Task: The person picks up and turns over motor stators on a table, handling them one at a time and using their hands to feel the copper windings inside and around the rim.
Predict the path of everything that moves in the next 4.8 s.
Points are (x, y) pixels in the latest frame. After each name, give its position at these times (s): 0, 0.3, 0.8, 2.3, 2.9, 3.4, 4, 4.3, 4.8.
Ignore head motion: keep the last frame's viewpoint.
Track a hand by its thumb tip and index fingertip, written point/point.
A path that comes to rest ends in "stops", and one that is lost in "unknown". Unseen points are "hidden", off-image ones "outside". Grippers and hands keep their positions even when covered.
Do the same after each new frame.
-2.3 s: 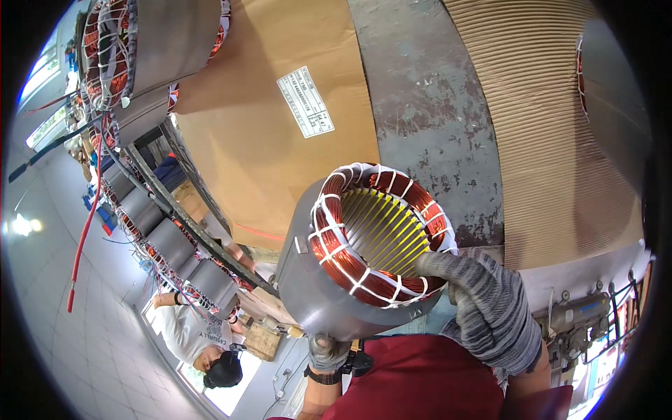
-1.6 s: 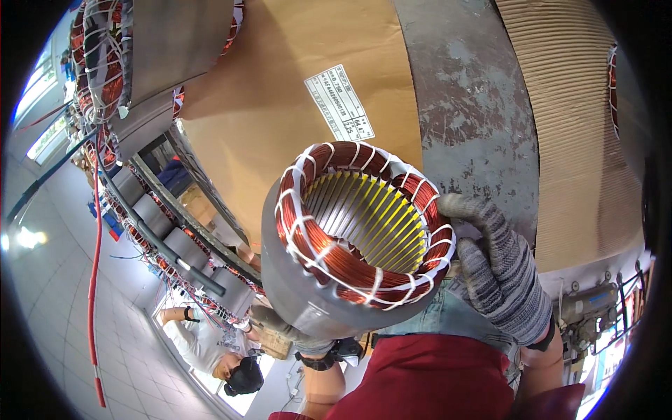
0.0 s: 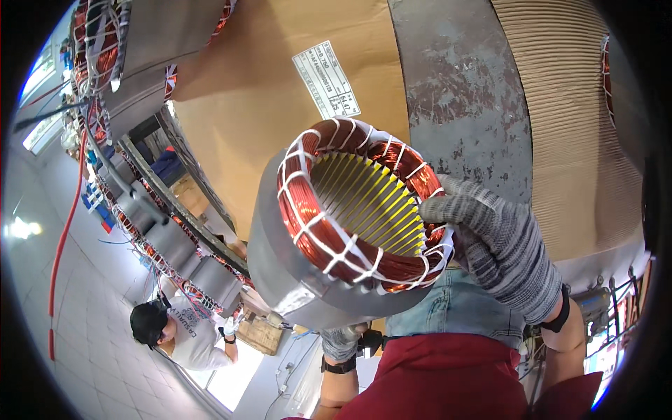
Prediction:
steel motor stator with copper windings: (344, 226) (366, 248) (369, 250) (310, 219) (293, 206) (309, 219) (328, 237) (325, 240) (308, 223)
left hand: (368, 317)/(351, 297) (337, 354)/(339, 301) (376, 343)/(364, 297) (278, 326)/(264, 299) (320, 322)/(301, 299) (319, 287)/(319, 261) (317, 294)/(322, 265) (311, 293)/(318, 264) (295, 290)/(304, 258)
right hand: (462, 224)/(438, 208) (461, 261)/(448, 213) (459, 246)/(435, 216) (418, 244)/(389, 186) (400, 232)/(363, 181) (401, 229)/(372, 194) (416, 235)/(385, 204) (412, 234)/(378, 200) (399, 241)/(368, 196)

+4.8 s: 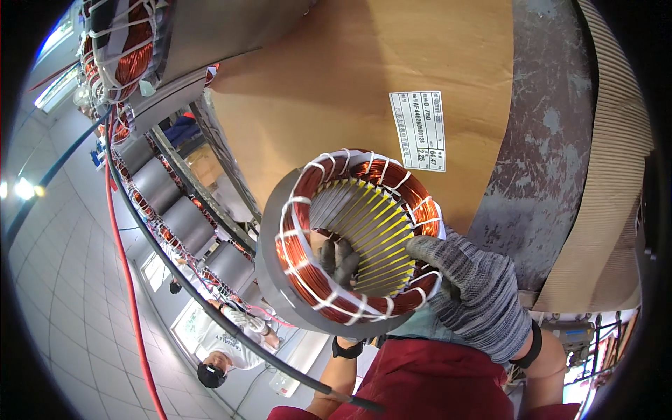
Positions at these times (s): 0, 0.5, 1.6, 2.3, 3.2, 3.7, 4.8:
steel motor stator with copper windings: (350, 244) (303, 211) (431, 231) (353, 224) (347, 229) (402, 243) hidden
left hand: (324, 299)/(331, 264) (271, 313)/(262, 268) (399, 328)/(402, 317) (284, 209)/(306, 192) (306, 224)/(301, 197) (344, 287)/(358, 263) unknown
right hand: (438, 285)/(422, 245) (502, 227)/(495, 196) (458, 319)/(474, 284) (342, 357)/(325, 340) (326, 355)/(332, 322) (414, 337)/(429, 313) unknown

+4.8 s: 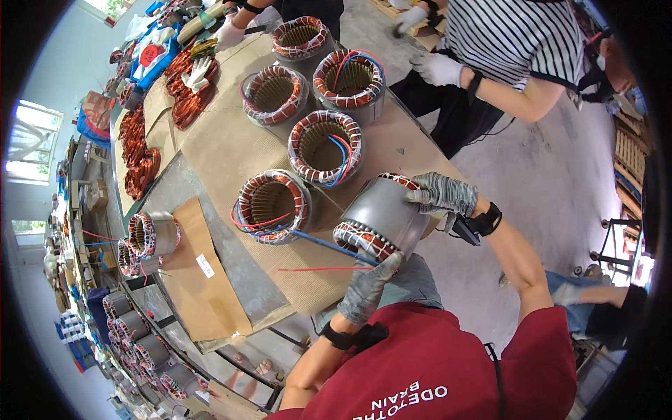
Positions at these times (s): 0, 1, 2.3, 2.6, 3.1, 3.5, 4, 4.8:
steel motor stator with copper windings: (382, 219) (418, 174) (439, 170) (439, 170) (439, 170) (439, 170) (439, 170) hidden
steel motor stator with copper windings: (154, 233) (154, 233) (154, 233) (154, 233) (150, 227) (170, 244) (190, 272) (239, 328)
left hand: (394, 256)/(392, 240) (425, 234)/(428, 208) (244, 319)/(239, 309) (169, 296)/(163, 286) (163, 237)/(160, 229) (204, 266)/(198, 257) (171, 293)/(177, 283) (222, 361)/(236, 355)
right hand: (412, 201)/(404, 194) (478, 159)/(471, 160) (353, 261)/(345, 240) (217, 263)/(217, 257) (154, 232)/(150, 230) (174, 238)/(163, 231) (196, 295)/(202, 286) (235, 298)/(237, 289)

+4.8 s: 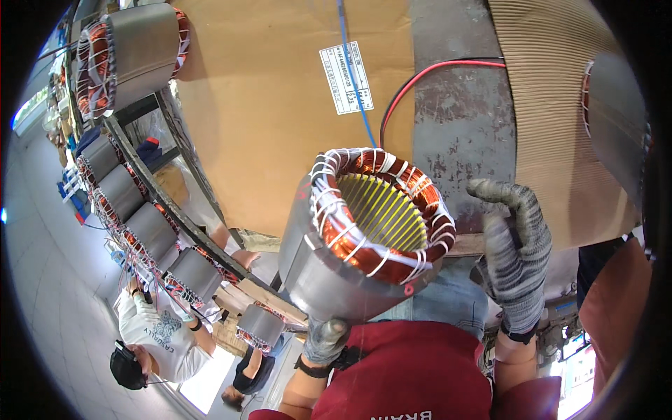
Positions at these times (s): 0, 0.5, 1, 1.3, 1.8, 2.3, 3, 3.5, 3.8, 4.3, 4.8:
steel motor stator with copper windings: (362, 233) (346, 226) (342, 219) (343, 217) (341, 215) (311, 202) (271, 187) (323, 227) (318, 224) (272, 195) (265, 192)
left hand: (334, 325)/(339, 285) (280, 318)/(300, 276) (287, 285)/(310, 250) (298, 275)/(309, 224) (305, 267)/(316, 235) (214, 253)/(252, 225) (312, 280)/(301, 250) (311, 328)/(320, 288) (262, 325)/(278, 279) (246, 303)/(249, 265) (239, 286)/(220, 263)
right hand: (474, 232)/(473, 197) (432, 211)/(433, 174) (433, 199)/(439, 165) (441, 197)/(443, 153) (427, 192)/(447, 135) (397, 213)/(417, 155) (327, 200)/(324, 147) (404, 260)/(403, 217) (455, 175)/(449, 165) (379, 175)/(388, 160) (350, 185)/(353, 165)

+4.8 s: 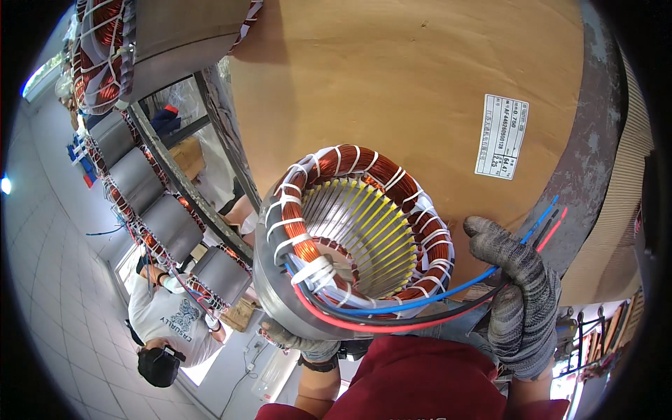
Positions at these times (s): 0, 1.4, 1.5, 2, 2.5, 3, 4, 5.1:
steel motor stator with copper windings: (352, 241) (374, 252) (373, 254) (361, 259) (360, 265) (363, 258) (374, 257) (362, 281)
left hand: (297, 328)/(263, 287) (370, 283)/(365, 242) (371, 284)/(365, 241) (346, 291)/(343, 233) (344, 300)/(322, 245) (357, 280)/(330, 236) (362, 271)/(353, 228) (384, 277)/(383, 254)
right hand: (492, 294)/(478, 248) (460, 283)/(451, 252) (462, 282)/(452, 253) (441, 262)/(431, 236) (439, 245)/(434, 225) (445, 247)/(443, 243) (643, 184)/(631, 151) (415, 347)/(400, 332)

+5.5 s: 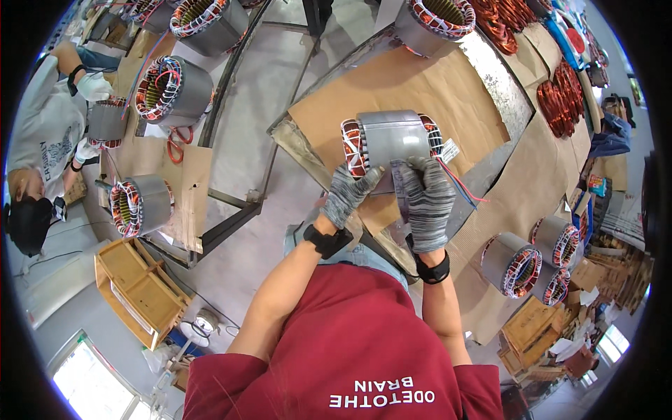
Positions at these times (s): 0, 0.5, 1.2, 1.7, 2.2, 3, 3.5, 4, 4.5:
steel motor stator with copper windings: (391, 147) (389, 147) (387, 146) (386, 146) (396, 159) (382, 174) (388, 144) (383, 170) (342, 175)
left hand: (381, 170)/(377, 166) (366, 175)/(364, 170) (367, 170)/(366, 174) (363, 157)/(367, 159) (358, 115)/(362, 106) (334, 205)/(312, 185) (338, 179)/(331, 158) (341, 211)/(310, 183) (323, 211)/(304, 190)
right hand: (401, 170)/(408, 164) (390, 157)/(399, 152) (409, 161)/(413, 159) (425, 191)/(428, 192) (406, 235)/(407, 223) (413, 226)/(428, 210) (413, 200)/(429, 172) (419, 236)/(422, 207) (433, 247)/(434, 227)

